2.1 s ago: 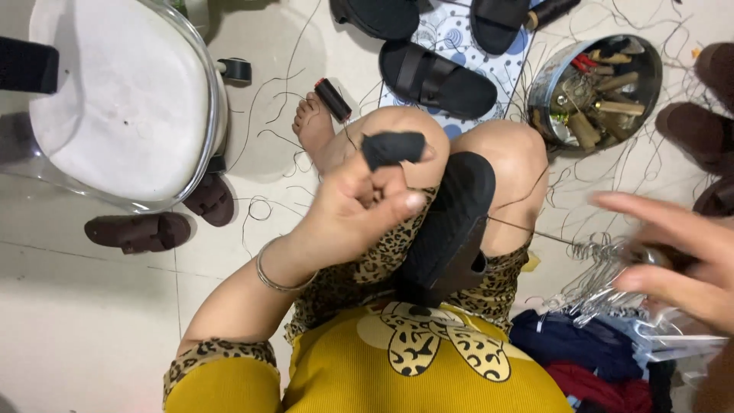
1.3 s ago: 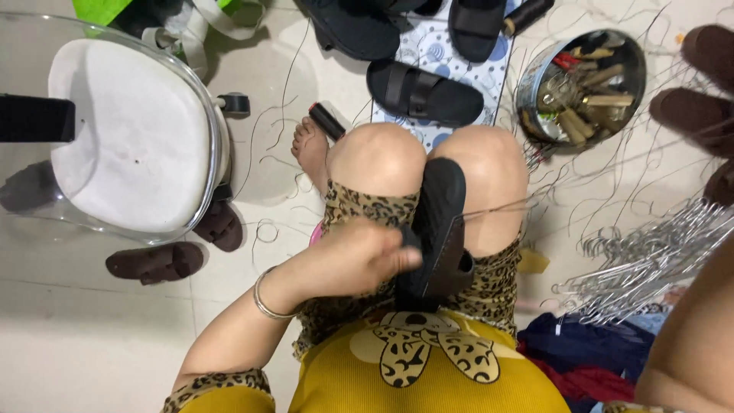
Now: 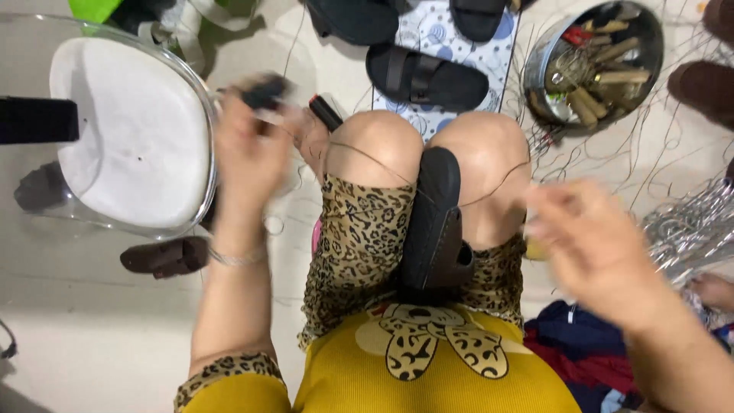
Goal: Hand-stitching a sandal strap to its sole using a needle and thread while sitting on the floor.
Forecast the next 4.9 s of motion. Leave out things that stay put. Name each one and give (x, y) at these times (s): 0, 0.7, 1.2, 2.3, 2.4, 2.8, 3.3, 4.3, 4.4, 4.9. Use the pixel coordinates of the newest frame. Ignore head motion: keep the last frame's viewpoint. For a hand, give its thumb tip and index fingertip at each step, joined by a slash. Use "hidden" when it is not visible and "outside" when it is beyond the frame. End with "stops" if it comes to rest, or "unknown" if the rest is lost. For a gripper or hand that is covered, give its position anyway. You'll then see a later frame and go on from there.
dark two-strap sandal: (436, 224) (435, 219) (435, 217) (404, 223) stops
wooden-handled awl: hidden (466, 229) (475, 213) hidden hidden (522, 249) (522, 265) hidden hidden hidden
red thread snips: (549, 138) (549, 138) (549, 138) (549, 138) (549, 138) (549, 138) (549, 138) (549, 138) (549, 138) (565, 137)
length of dark thread: (487, 195) (494, 186) (498, 169) (523, 173) (521, 177) (490, 228) (504, 186) (469, 156) stops
left hand: (300, 116)/(279, 103) (438, 245)/(428, 173) (392, 242)/(399, 231) (396, 222)/(402, 196) (408, 229)/(403, 218) (442, 210)/(448, 221) (383, 33)/(422, 34) (204, 173)/(186, 166) (214, 188)/(193, 184) (219, 210)/(192, 212)
right hand: (545, 223)/(529, 191) (501, 245)/(472, 208) (470, 222)/(482, 191) (490, 210)/(484, 191) (586, 172)/(574, 173) (495, 243)/(494, 206) (501, 261)/(480, 263) (579, 179)/(577, 177) (552, 179)/(549, 178) (534, 157)/(551, 152)

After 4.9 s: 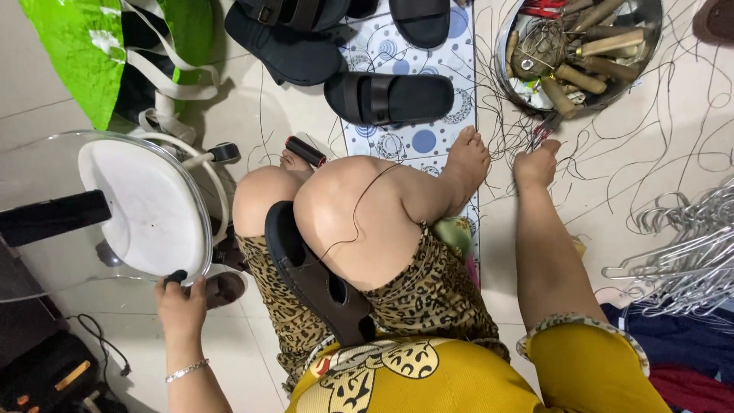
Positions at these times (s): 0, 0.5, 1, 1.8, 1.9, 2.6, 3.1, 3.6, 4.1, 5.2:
dark two-strap sandal: (315, 275) (315, 275) (315, 275) (315, 275) (315, 275) (309, 285) (308, 289) (256, 349) (256, 349) (254, 231)
wooden-handled awl: hidden (523, 293) (444, 319) hidden hidden (386, 221) (386, 221) (402, 213) (406, 267) hidden
red thread snips: (541, 133) (521, 269) (384, 394) (251, 333) (251, 332) (298, 258) (295, 252) (312, 245) (251, 318) (305, 359)
length of dark thread: (356, 212) (356, 212) (347, 215) (310, 206) (307, 208) hidden hidden hidden hidden hidden
left hand: (201, 277)/(181, 281) (220, 255)/(204, 255) (304, 278)/(270, 284) (234, 284)/(249, 286) (234, 289)/(249, 286) (285, 283)/(254, 256) (303, 266)/(277, 254) (258, 276)/(256, 266) (219, 291)/(222, 301) (272, 282)/(265, 267)
right hand: (525, 153)/(545, 144) (533, 256)/(514, 235) (453, 289)/(428, 264) (304, 265)/(309, 246) (303, 266)/(316, 246) (344, 213)/(355, 184) (341, 212)/(353, 183) (358, 207)/(365, 182) (317, 236)/(321, 237) (331, 320)/(324, 298)

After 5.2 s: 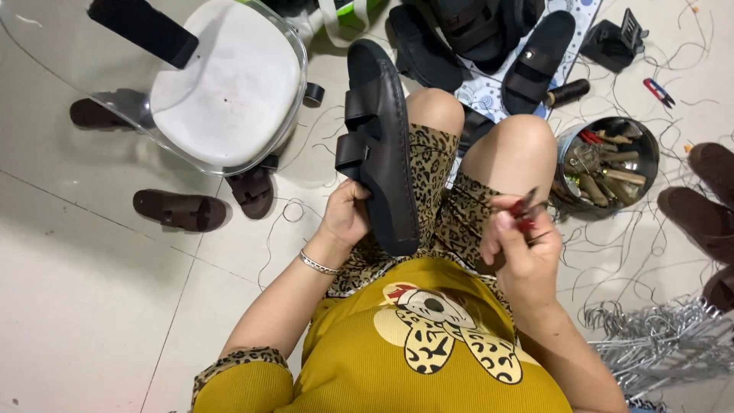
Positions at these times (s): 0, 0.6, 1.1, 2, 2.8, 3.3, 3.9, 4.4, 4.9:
dark two-strap sandal: (378, 147) (475, 81) (469, 24) (469, 24) (469, 24) hidden hidden hidden hidden
dark two-strap sandal: (474, 128) (474, 128) (474, 128) (464, 109) (512, 168) (488, 179) (499, 169) stops
wooden-handled awl: hidden (511, 216) (526, 184) (468, 180) (495, 276) (525, 276) (514, 251) (517, 247) (506, 237)
red thread snips: (524, 213) (545, 136) (547, 145) (534, 182) hidden hidden hidden hidden hidden
left hand: (368, 195)/(373, 179) (371, 171)/(382, 178) (344, 193)/(357, 193) (343, 210)/(357, 212) (445, 240)/(419, 226) (466, 227)/(453, 210) (463, 258)/(474, 186) (470, 253)/(471, 200) (465, 242)/(451, 219)
right hand: (501, 217)/(492, 202) (517, 148)/(531, 126) (543, 143)/(543, 142) (473, 147)/(470, 147) (498, 224)/(490, 207) (530, 261)/(529, 225) (514, 271)/(490, 238) (520, 271)/(495, 237) (504, 238)/(510, 219)

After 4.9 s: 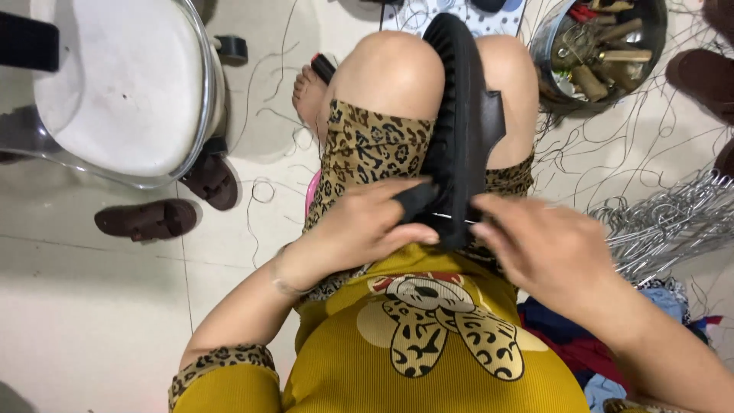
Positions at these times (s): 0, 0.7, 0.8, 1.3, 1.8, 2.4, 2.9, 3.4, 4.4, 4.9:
dark two-strap sandal: (461, 132) (472, 147) (472, 147) (472, 147) (472, 147) (472, 147) (461, 138) (464, 140) (449, 134) (449, 134)
wooden-handled awl: (487, 223) (527, 260) (527, 260) (527, 260) (498, 254) (547, 264) (500, 218) (550, 244) hidden hidden
black thread spool with red core: (323, 68) (323, 68) (323, 68) (323, 68) (323, 68) (323, 68) (323, 68) (323, 68) (284, 69) (282, 189)
left hand: (435, 244)/(416, 211) (413, 253)/(413, 254) (377, 221)/(380, 207) (385, 246)/(383, 246) (369, 265)/(362, 244) (366, 277)/(375, 270) (435, 255)/(426, 244) (421, 229)/(423, 200) (164, 123)/(191, 112) (27, 347)/(125, 214)
right hand: (487, 219)/(490, 196) outside outside (520, 226)/(511, 202) (508, 268)/(493, 267) (453, 247)/(447, 234) (483, 225)/(484, 204) (556, 257)/(540, 216) unknown

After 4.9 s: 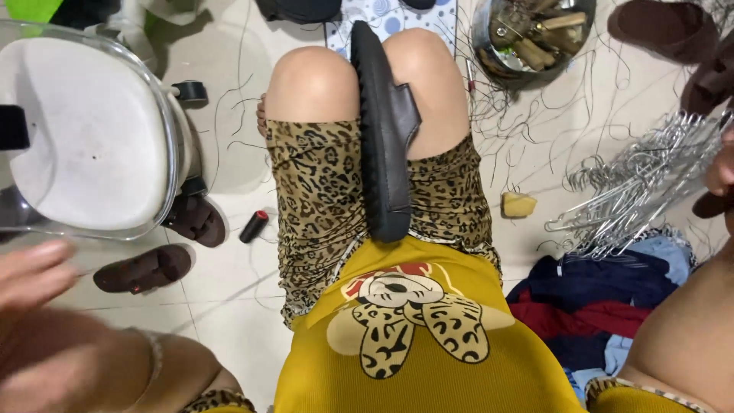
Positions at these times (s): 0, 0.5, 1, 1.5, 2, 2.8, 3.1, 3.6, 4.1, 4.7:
wooden-handled awl: hidden hidden (438, 207) (445, 202) (416, 203) (447, 210) (479, 203) (495, 201) (499, 204) (436, 234)
left hand: outside/(83, 266) (94, 219)/(91, 193) (379, 237)/(355, 167) (390, 233)/(373, 170) (396, 233)/(372, 162) (374, 220)/(372, 221) (404, 255)/(359, 158) (411, 249)/(373, 172) (396, 251)/(372, 206) (404, 238)/(359, 192)

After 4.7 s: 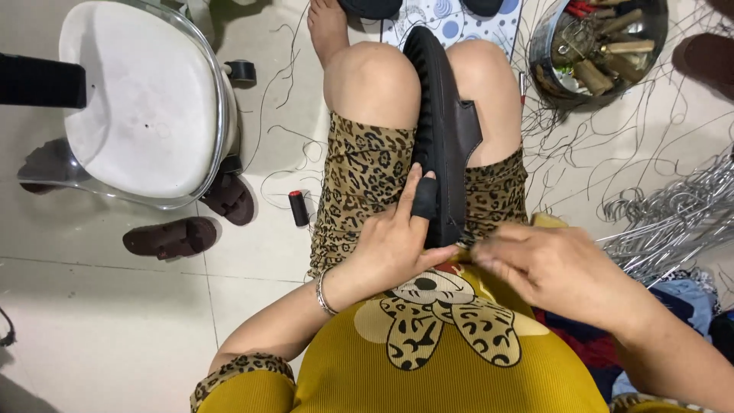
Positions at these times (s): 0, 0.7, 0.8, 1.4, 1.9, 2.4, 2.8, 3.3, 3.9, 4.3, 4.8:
dark two-strap sandal: (442, 138) (439, 138) (440, 137) (439, 144) (439, 144) (445, 137) (445, 134) (449, 138) (447, 135) (437, 136) (420, 141)
wooden-handled awl: (487, 250) (492, 257) (492, 258) (496, 264) (548, 182) (483, 220) (492, 217) (469, 213) (553, 216) (523, 232) (468, 228)
left hand: (451, 247)/(413, 193) (418, 239)/(388, 202) (399, 239)/(362, 251) (296, 95)/(316, 89) (275, 116)/(280, 130) (426, 246)/(428, 165) (433, 239)/(429, 169) (397, 243)/(403, 227) (427, 241)/(417, 155) (441, 244)/(407, 158) (454, 235)/(392, 148)
right hand: (491, 258)/(484, 253) (636, 167)/(638, 148) (605, 180)/(608, 152) (486, 271)/(482, 265) (533, 165)/(537, 144) (492, 233)/(458, 209) (502, 238)/(464, 201) (467, 221)/(463, 191) (543, 238)/(521, 207) (494, 239)/(490, 230) (477, 224)/(469, 213)

